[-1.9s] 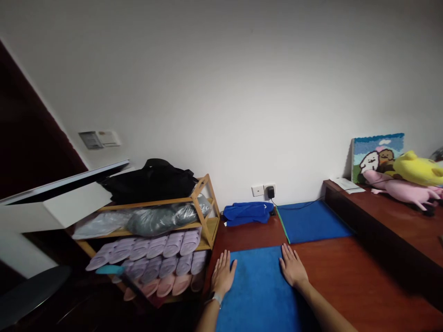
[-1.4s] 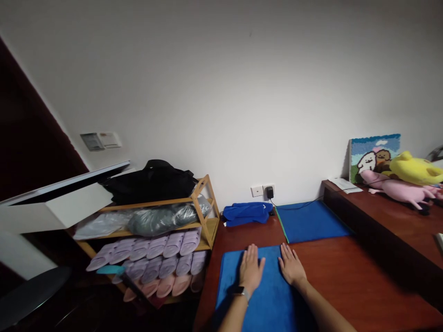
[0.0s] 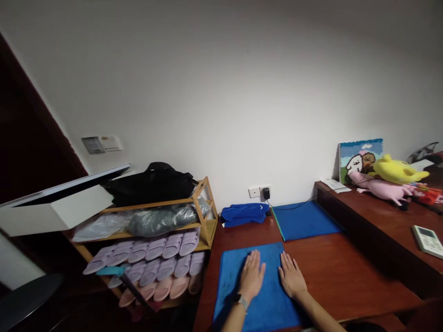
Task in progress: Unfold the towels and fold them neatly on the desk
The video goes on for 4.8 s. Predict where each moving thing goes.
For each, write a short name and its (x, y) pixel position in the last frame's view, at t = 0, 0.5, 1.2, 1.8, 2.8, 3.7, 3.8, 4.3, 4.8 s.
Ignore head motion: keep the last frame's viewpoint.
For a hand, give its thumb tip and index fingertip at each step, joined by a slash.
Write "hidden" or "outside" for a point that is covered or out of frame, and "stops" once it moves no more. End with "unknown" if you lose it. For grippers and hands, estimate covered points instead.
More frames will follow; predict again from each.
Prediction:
left hand: (254, 263)/(250, 250) (245, 283)/(237, 269) (232, 288)/(226, 272) (283, 306)/(280, 283) (228, 316)/(229, 297) (233, 295)/(224, 280) (233, 295)/(225, 279) (248, 283)/(241, 268) (243, 272)/(237, 261)
right hand: (280, 268)/(281, 256) (280, 268)/(281, 255) (287, 300)/(287, 282) (288, 303)/(284, 284) (289, 312)/(288, 290) (287, 304)/(287, 287) (285, 290)/(285, 274) (279, 269)/(281, 256) (279, 269)/(281, 256)

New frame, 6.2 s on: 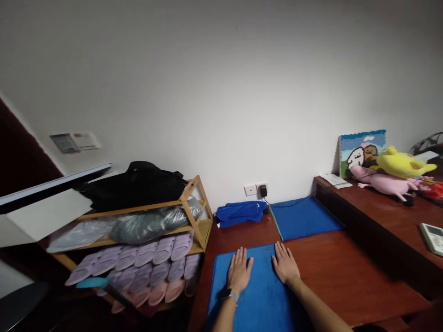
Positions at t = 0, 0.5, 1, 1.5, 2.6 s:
left hand: (252, 260)/(245, 249) (231, 264)/(223, 254) (276, 262)/(272, 249) (231, 269)/(223, 259) (225, 272)/(219, 261)
right hand: (273, 257)/(276, 244) (274, 258)/(276, 245) (275, 259)/(274, 246) (274, 258)/(276, 245) (287, 257)/(287, 245)

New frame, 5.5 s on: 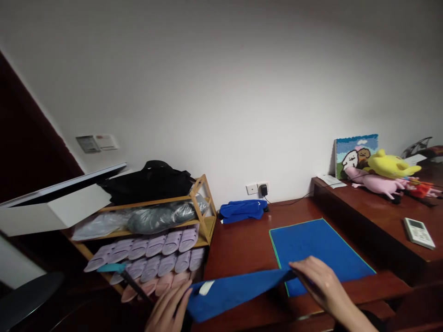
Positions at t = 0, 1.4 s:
light blue square towel: (237, 291) (316, 248)
left hand: (180, 306)/(195, 289) (295, 287)/(300, 291)
right hand: (300, 276)/(288, 266) (362, 268)/(356, 268)

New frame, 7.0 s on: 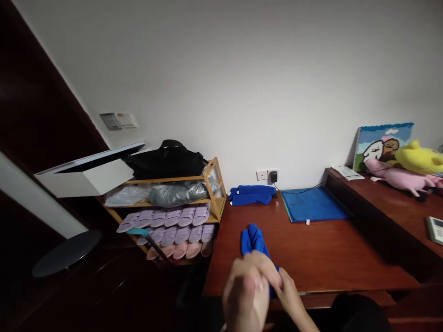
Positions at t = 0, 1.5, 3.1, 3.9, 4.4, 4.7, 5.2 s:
large royal blue towel: (254, 244) (257, 250) (296, 281) (284, 243) (277, 253) (281, 249) (281, 249)
left hand: (254, 262)/(264, 261) (262, 256)/(260, 249) (184, 245)/(181, 242) (201, 262)/(200, 262) unknown
right hand: (270, 274)/(268, 274) (264, 263)/(265, 265) unknown

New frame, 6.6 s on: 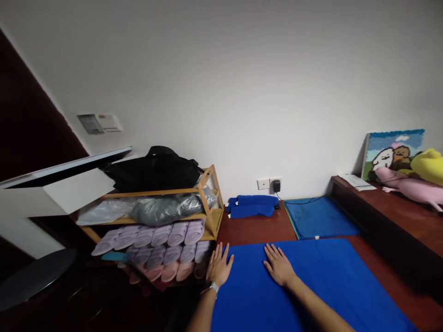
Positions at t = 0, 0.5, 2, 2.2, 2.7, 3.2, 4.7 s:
left hand: (231, 256)/(227, 244) (230, 255)/(226, 243) (230, 255)/(226, 244) (230, 255)/(226, 243) (230, 255)/(226, 244) (230, 255)/(226, 243) (237, 291)/(237, 272)
right hand: (265, 261)/(264, 247) (332, 249)/(331, 239) (342, 251)/(341, 240) (327, 251)/(326, 239) (290, 255)/(288, 243) (340, 246)/(338, 238) (370, 286)/(363, 269)

